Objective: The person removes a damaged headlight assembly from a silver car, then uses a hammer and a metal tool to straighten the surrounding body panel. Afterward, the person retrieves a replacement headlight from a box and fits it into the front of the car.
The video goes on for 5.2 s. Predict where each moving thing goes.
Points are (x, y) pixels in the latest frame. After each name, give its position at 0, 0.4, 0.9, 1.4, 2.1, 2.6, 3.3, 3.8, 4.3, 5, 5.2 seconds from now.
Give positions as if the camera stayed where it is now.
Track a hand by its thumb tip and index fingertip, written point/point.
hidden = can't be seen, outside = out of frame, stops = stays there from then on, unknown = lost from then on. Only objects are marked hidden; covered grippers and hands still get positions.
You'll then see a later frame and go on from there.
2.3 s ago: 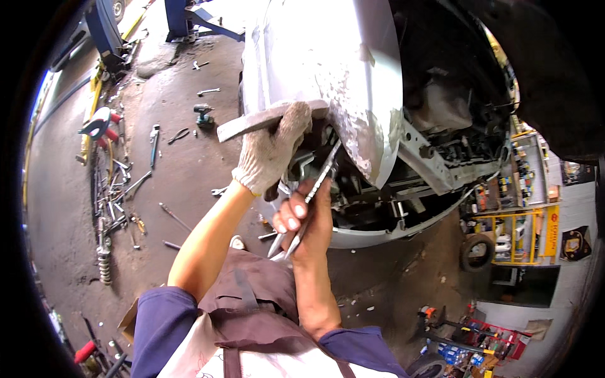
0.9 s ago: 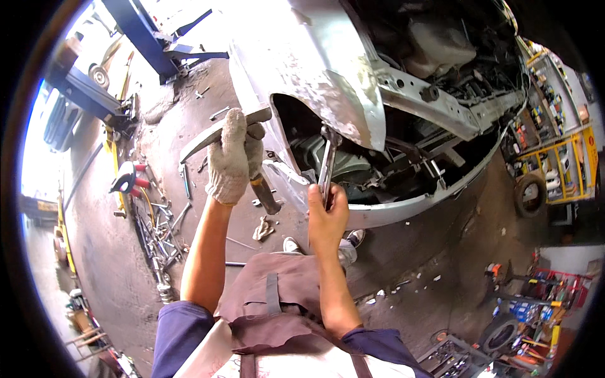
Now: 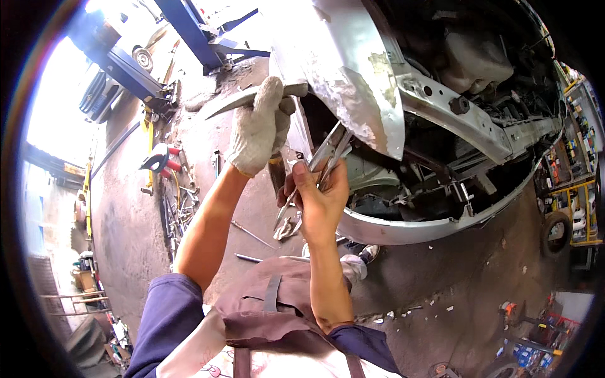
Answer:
pick hammer with black and yellow grip: (271, 140) (272, 145) (275, 138) (275, 140) (272, 150) (284, 202) (301, 250) (398, 240) (349, 198) (344, 183) (337, 176)
long-handled metal pliers: (319, 168) (324, 173) (347, 188) (320, 164) (356, 192) (356, 229) (290, 231) (290, 265) (273, 170) (266, 132) (262, 134)
left hand: (274, 83)/(296, 106) (271, 79)/(289, 106) (277, 82)/(290, 112) (270, 76)/(287, 105) (264, 95)/(285, 119) (283, 149)/(308, 169) (301, 232)/(315, 225) (301, 241)/(318, 236) (257, 129)/(298, 152) (264, 99)/(288, 139) (255, 99)/(287, 140)
right hand: (305, 169)/(316, 173) (311, 170)/(325, 173) (339, 167)/(341, 174) (315, 165)/(325, 175) (343, 176)/(344, 184) (338, 236)/(343, 241) (330, 257)/(334, 250) (393, 254)/(381, 267) (362, 189)/(342, 210) (360, 176)/(329, 184) (352, 169)/(323, 184)

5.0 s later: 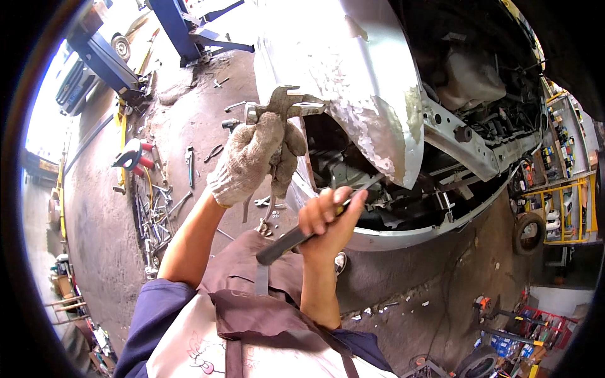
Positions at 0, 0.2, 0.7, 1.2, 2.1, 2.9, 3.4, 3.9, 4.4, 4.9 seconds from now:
pick hammer with black and yellow grip: (348, 199) (341, 193) (347, 192) (340, 179) (368, 240) (372, 245) (377, 241) (371, 245) (376, 244) (377, 238)
long-handled metal pliers: (272, 146) (269, 149) (281, 135) (307, 108) (295, 188) (319, 197) (321, 196) (298, 196) (312, 197) (299, 194)
left hand: (275, 108)/(294, 154) (266, 108)/(293, 155) (284, 100)/(305, 144) (339, 87)/(328, 132) (299, 162)/(320, 194) (334, 165)/(337, 196) (342, 170)/(329, 192) (325, 172)/(310, 191) (337, 167)/(331, 200) (320, 173)/(315, 193)
right hand: (364, 192)/(333, 202) (357, 186)/(325, 200) (364, 184)/(337, 196) (356, 179)/(328, 198) (383, 232)/(358, 248) (387, 231)/(363, 254) (389, 229)/(365, 250) (392, 226)/(373, 247) (391, 231)/(371, 253) (384, 227)/(370, 249)

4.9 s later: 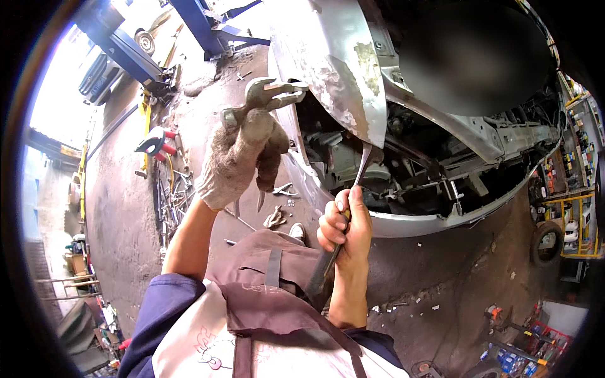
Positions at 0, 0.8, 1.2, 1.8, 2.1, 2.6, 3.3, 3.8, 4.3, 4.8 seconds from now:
pick hammer with black and yellow grip: (352, 199) (346, 195) (377, 191) (350, 194) (374, 206) (369, 203) (385, 207) (388, 208) (379, 231) (396, 276)
long-handled metal pliers: (255, 134) (258, 138) (286, 129) (287, 137) (292, 150) (287, 145) (302, 157) (295, 160) (278, 181) (332, 195)
left hand: (262, 110)/(277, 140) (266, 111)/(282, 149) (305, 113)/(303, 145) (308, 119)/(300, 153) (314, 136)/(305, 163) (314, 134)/(307, 160) (324, 143)/(319, 153) (326, 152)/(313, 136) (259, 139)/(292, 143) (324, 162)/(345, 148)
right hand: (360, 190)/(343, 209) (356, 185)/(338, 206) (385, 184)/(370, 196) (365, 186)/(344, 209) (378, 200)/(361, 217) (382, 191)/(365, 215) (392, 200)/(381, 226) (396, 203)/(387, 227) (388, 225)/(377, 243) (402, 264)/(390, 278)

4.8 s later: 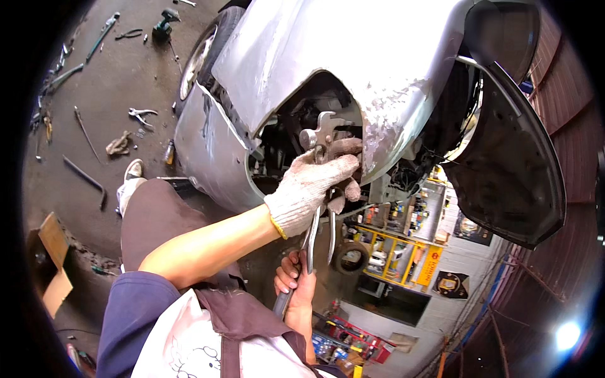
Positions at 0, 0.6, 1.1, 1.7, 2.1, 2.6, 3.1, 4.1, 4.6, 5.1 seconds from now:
pick hammer with black and yellow grip: (300, 263) (300, 272) (325, 275) (332, 201) (334, 190) (333, 183) (329, 180) (322, 167) (326, 165) (323, 149)
long-handled metal pliers: (323, 184) (326, 201) (338, 191) (346, 118) (382, 94) (404, 81) (414, 78) (421, 71) (449, 87) (440, 77)
left hand: (355, 159)/(359, 149) (360, 184)/(362, 172) (368, 156)/(372, 152) (417, 116)/(388, 105) (433, 126)/(412, 91) (426, 115)/(420, 90) (421, 108)/(414, 89) (425, 101)/(420, 80) (445, 105)/(435, 92) (444, 104)/(425, 85)
right hand: (305, 252)/(295, 263) (303, 268)/(296, 278) (331, 269)/(317, 277) (346, 192)/(329, 208) (348, 187)/(325, 201) (345, 175)/(324, 188) (337, 173)/(324, 179) (336, 162)/(321, 172) (338, 158)/(313, 158) (335, 149)/(310, 164)

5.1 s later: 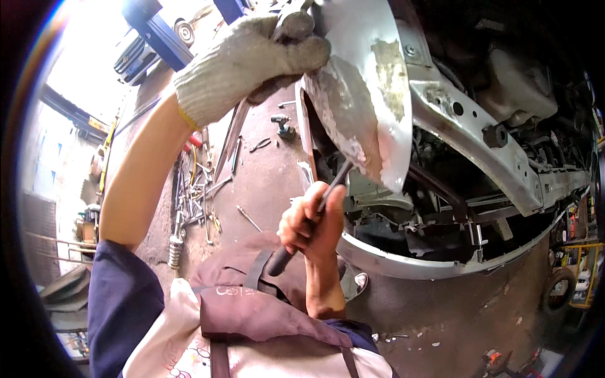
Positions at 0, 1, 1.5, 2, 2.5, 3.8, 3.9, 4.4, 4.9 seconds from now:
pick hammer with black and yellow grip: (327, 196) (364, 298) (354, 322) (344, 317) (328, 220) (288, 368) (287, 364) (274, 333) (260, 295)
long-handled metal pliers: (265, 66) (380, 189) (403, 228) (402, 190) (324, 135) (262, 373) (272, 364) (299, 323) (282, 288)
left hand: (338, 50)/(307, 68) (349, 155)/(353, 147) (321, 180)/(349, 172) (302, 128)/(312, 126) (275, 88)/(284, 99) (245, 369)/(249, 371) (252, 361)/(258, 362) (275, 326)/(279, 329) (222, 326)/(225, 325)
right hand: (351, 188)/(315, 214) (389, 299)/(359, 302) (380, 318)/(354, 323) (373, 314)/(346, 319) (347, 210)/(314, 228) (286, 370)/(286, 365) (285, 365)/(284, 361) (274, 337)/(274, 333) (261, 305)/(262, 301)

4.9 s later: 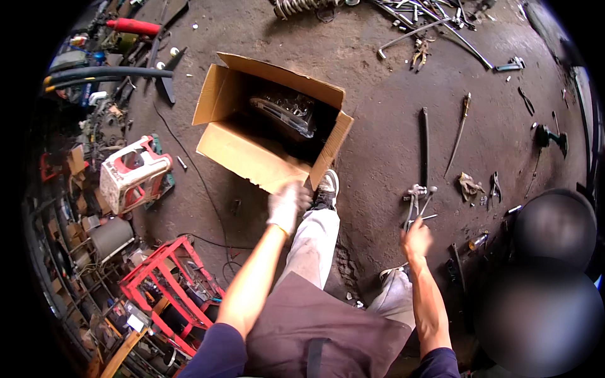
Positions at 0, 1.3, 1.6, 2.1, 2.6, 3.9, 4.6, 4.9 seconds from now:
pick hammer with black and yellow grip: (420, 215) (347, 185) hidden hidden hidden hidden hidden hidden
long-handled metal pliers: (413, 208) (419, 186) (419, 186) (419, 186) (419, 186) (419, 186) hidden hidden
clear headlight assembly: (284, 113) (225, 152) (246, 271) hidden hidden hidden hidden hidden
left hand: (299, 190)/(304, 192) (183, 183)/(180, 170) (188, 305)/(182, 268) unknown
right hand: (407, 231)/(416, 228) (288, 204)/(299, 185) outside/(424, 347) outside unknown

